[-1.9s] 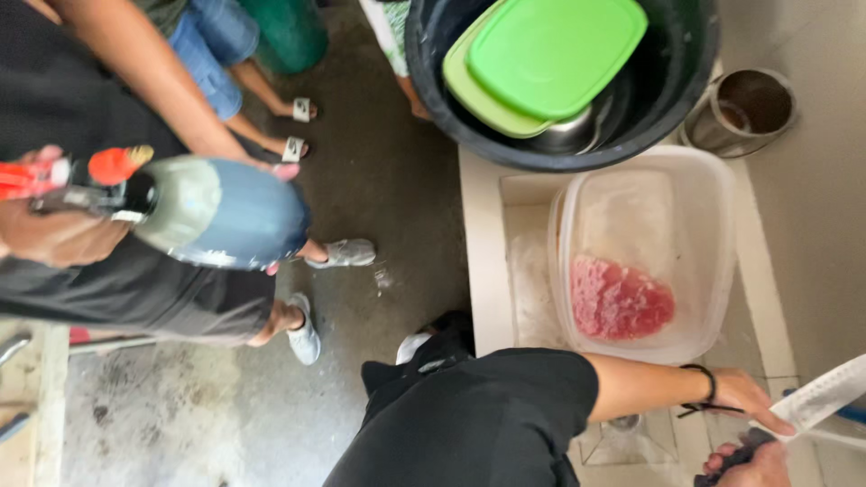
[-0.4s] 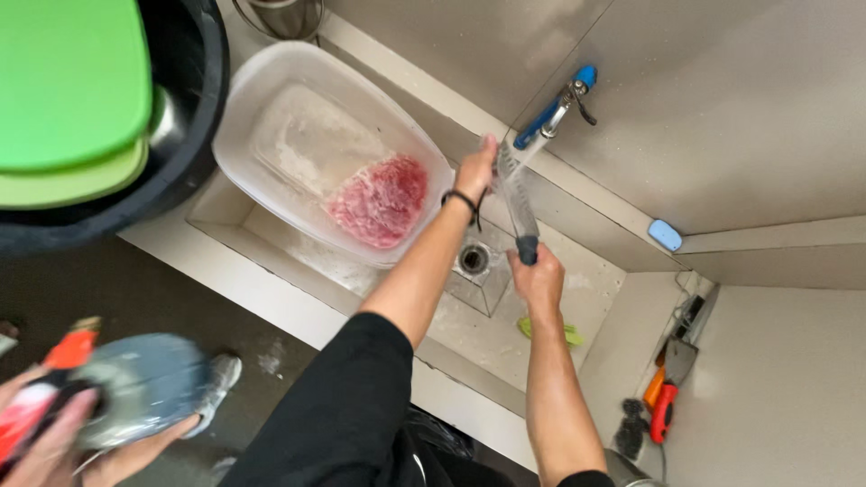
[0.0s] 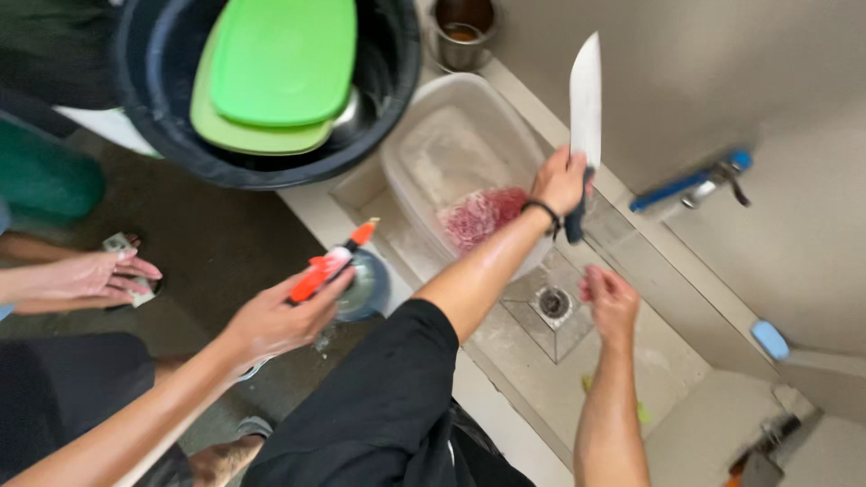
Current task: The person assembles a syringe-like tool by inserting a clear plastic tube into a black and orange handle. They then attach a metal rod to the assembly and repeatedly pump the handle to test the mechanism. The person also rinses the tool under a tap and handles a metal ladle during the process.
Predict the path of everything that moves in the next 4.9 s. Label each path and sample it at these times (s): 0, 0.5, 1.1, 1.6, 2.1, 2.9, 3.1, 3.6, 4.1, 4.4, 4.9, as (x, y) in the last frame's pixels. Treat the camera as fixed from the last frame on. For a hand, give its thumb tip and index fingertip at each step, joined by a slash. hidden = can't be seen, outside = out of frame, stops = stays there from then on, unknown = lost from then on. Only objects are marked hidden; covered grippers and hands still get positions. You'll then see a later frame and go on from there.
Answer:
kitchen knife with dark blue handle: (583, 135) hidden hidden hidden hidden (400, 137) stops
black and orange sprayer head: (329, 268) (329, 268) (329, 268) (350, 319) (500, 398) (687, 249) (681, 260) (702, 228) (716, 243) (725, 248) (701, 206)
grey translucent spray bottle: (359, 287) (359, 287) (359, 287) (374, 329) (470, 389) (637, 303) (629, 312) (642, 294) (654, 307) (654, 314) (650, 269)
metal tap lever: (737, 191) (737, 191) (737, 191) (747, 195) (753, 199) (778, 207) stops
left hand: (580, 154)/(576, 165) (356, 97)/(354, 101) (372, 142)/(382, 121) (370, 320)/(376, 249) (502, 337)/(510, 317) (642, 253)/(630, 247) (648, 258)/(628, 254) (676, 231)/(650, 231) (683, 241)/(660, 224) (690, 248)/(673, 237) (684, 216)/(667, 206)
right hand: (591, 272)/(591, 271) (600, 281)/(603, 283) (721, 246)/(747, 228) (695, 199)/(712, 200) (745, 222)/(758, 194) outside outside outside outside stops

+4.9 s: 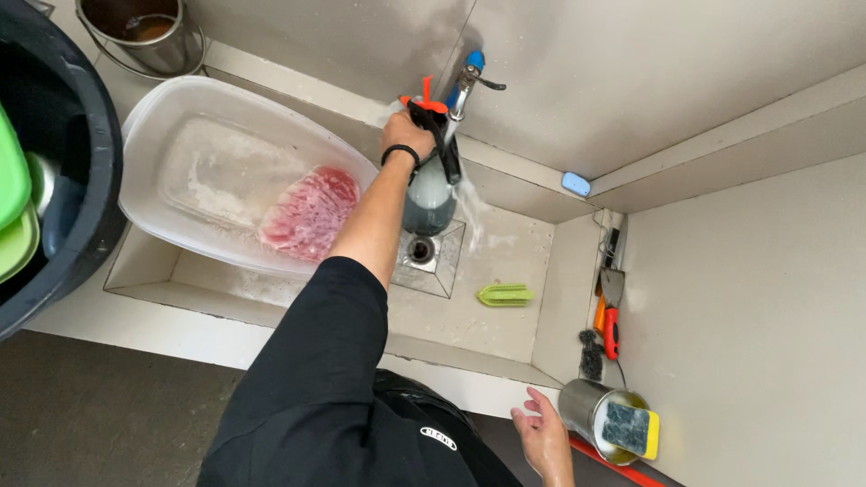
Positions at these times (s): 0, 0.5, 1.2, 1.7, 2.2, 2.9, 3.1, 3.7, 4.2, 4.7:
black and orange sprayer head: (430, 122) (449, 181) (448, 262) (479, 281) (465, 280) (449, 279) (452, 281) (460, 280) (452, 285) (456, 273)
grey translucent spray bottle: (428, 198) (429, 233) (406, 272) (425, 281) (421, 287) (429, 285) stops
left hand: (442, 125)/(426, 121) (453, 186)/(448, 162) (437, 263)/(440, 247) (451, 315)/(455, 263) (450, 311)/(447, 264) (451, 302)/(444, 262) (451, 304)/(445, 264) (457, 301)/(451, 265) (448, 303)/(447, 268) (453, 298)/(443, 258)
right hand: (513, 411)/(529, 388) (510, 323)/(522, 299) (439, 196)/(453, 183) (466, 295)/(475, 288) (454, 303)/(456, 282) (456, 305)/(448, 275) (459, 305)/(450, 274) (450, 300)/(446, 270) (457, 304)/(439, 271) (452, 293)/(451, 258)

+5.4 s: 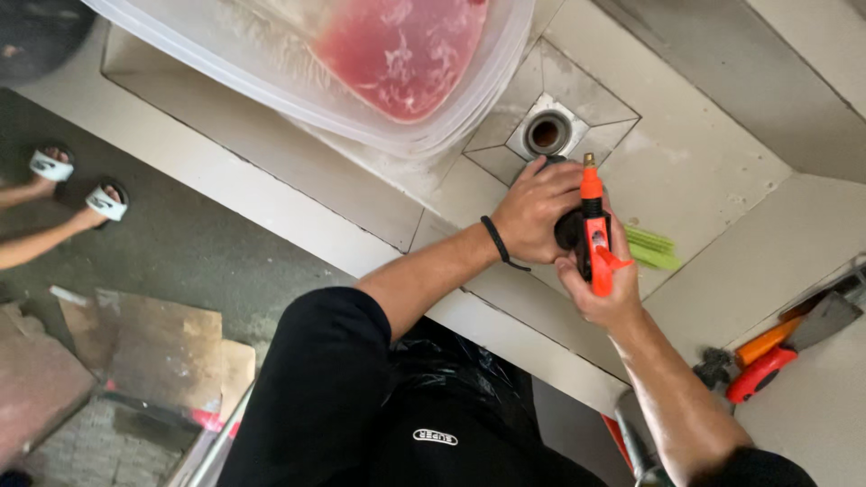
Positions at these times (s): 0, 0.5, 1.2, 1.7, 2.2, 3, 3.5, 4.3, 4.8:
black and orange sprayer head: (594, 237) (599, 220) (633, 246) (669, 277) (671, 279) (682, 296) (670, 297) (661, 323) (676, 414)
grey translucent spray bottle: (558, 206) (550, 204) (532, 238) (561, 298) stops
left hand: (573, 250)/(594, 196) (570, 243)/(604, 192) (590, 269)/(588, 183) (535, 238)/(527, 195) (503, 259)/(497, 224) (416, 283)/(414, 245) (432, 291)/(434, 253) (445, 320)/(449, 278) (508, 473)/(519, 422)
right hand: (563, 266)/(596, 208) (603, 266)/(589, 198) (619, 219)/(654, 145) (581, 302)/(585, 283) (757, 282)/(724, 286) (741, 342)/(756, 336) (552, 268)/(578, 284) (663, 366)/(699, 325) (691, 462)/(717, 432)

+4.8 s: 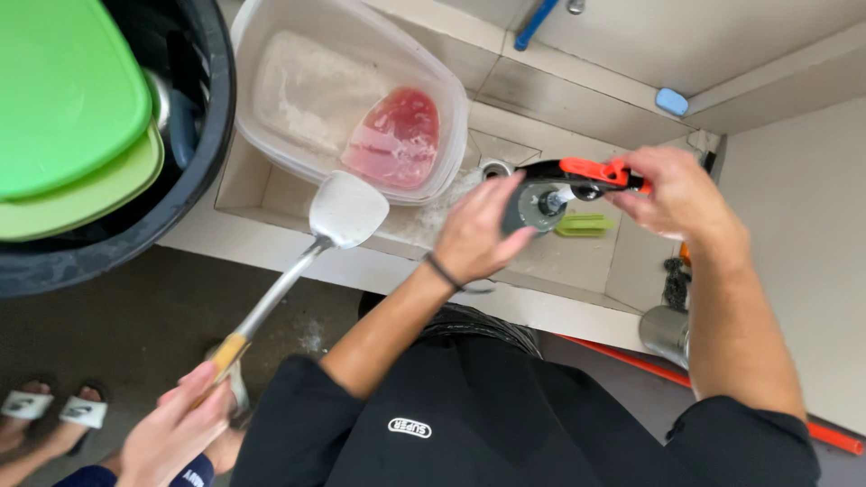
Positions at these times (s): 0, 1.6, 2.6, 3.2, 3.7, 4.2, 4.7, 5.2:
black and orange sprayer head: (589, 174) (504, 93) (428, 45) (458, 114) (463, 115) (470, 117) (489, 77) (497, 89)
translucent white plastic tube: (560, 198) (566, 37) (492, 41) (499, 56) (489, 55) (506, 60) (556, 88) (551, 128)
left hand: (526, 233)/(513, 174) (258, 280)/(241, 287) (355, 232)/(356, 220) (438, 96)/(450, 96) (451, 113)/(464, 108) (456, 113)/(471, 111) (481, 74)/(473, 77) (487, 85)/(488, 89)
right hand: (611, 197)/(607, 169) (618, 161)/(628, 142) (557, 240)/(563, 224) (570, 299)/(578, 281) (566, 310)/(576, 293) (558, 310)/(567, 294) (556, 314)/(567, 297) (553, 145)/(568, 126)

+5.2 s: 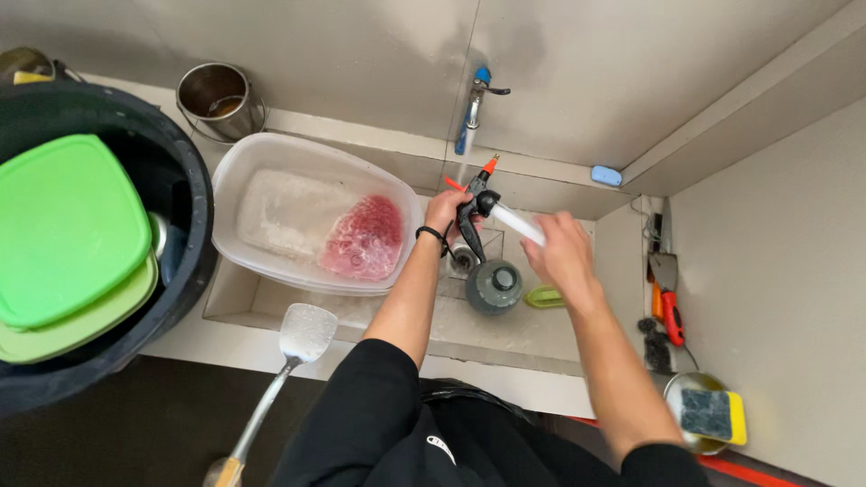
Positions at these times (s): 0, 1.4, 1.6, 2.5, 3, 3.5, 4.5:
black and orange sprayer head: (476, 198) (467, 206) (469, 204) (470, 209) (474, 205) (478, 199) (461, 178)
translucent white plastic tube: (525, 227) (510, 226) (511, 232) (512, 235) (519, 230) (523, 220) (511, 194)
left hand: (467, 196)/(469, 198) (468, 195)/(469, 202) (451, 187)/(464, 194) (454, 191)/(457, 198) (456, 185)/(459, 196) (460, 180)/(462, 191) (443, 158)/(447, 172)
right hand: (527, 245)/(536, 228) (517, 233)/(523, 235) (516, 239)/(519, 240) (519, 243)/(526, 244) (522, 241)/(529, 238) (522, 235)/(530, 217) (518, 205)/(518, 185)

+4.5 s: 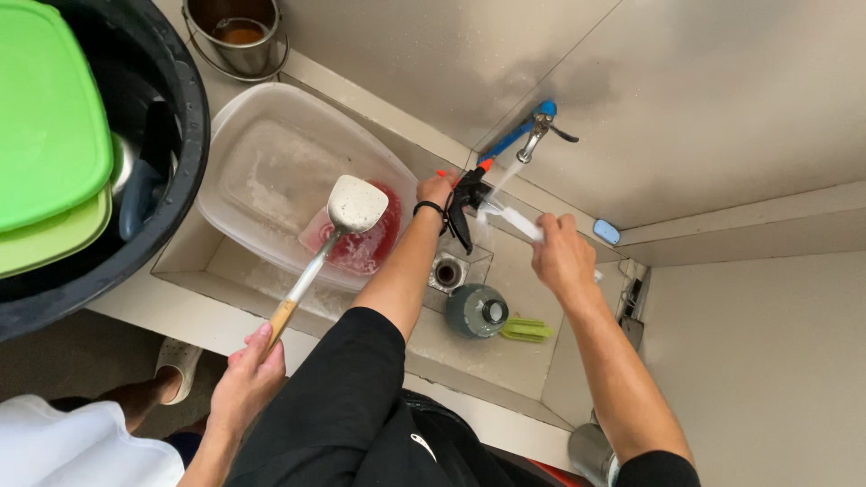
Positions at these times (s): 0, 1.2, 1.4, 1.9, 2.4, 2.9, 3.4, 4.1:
black and orange sprayer head: (468, 192) (428, 180) (413, 195) (386, 207) (399, 203) (435, 202) (401, 227) (371, 293)
translucent white plastic tube: (530, 231) (567, 242) (504, 220) (494, 212) (535, 244) (544, 248) (531, 224) (524, 222)
left hand: (456, 166)/(456, 181) (399, 164)/(406, 171) (386, 181)/(390, 190) (354, 195)/(359, 197) (366, 198)/(378, 202) (404, 196)/(410, 199) (370, 219)/(378, 222) (335, 280)/(345, 279)
right hand: (536, 245)/(540, 225) (550, 251)/(556, 243) (495, 213)/(494, 201) (484, 209)/(486, 197) (523, 236)/(521, 221) (533, 240)/(534, 224) (525, 220)/(532, 206) (520, 241)/(524, 214)

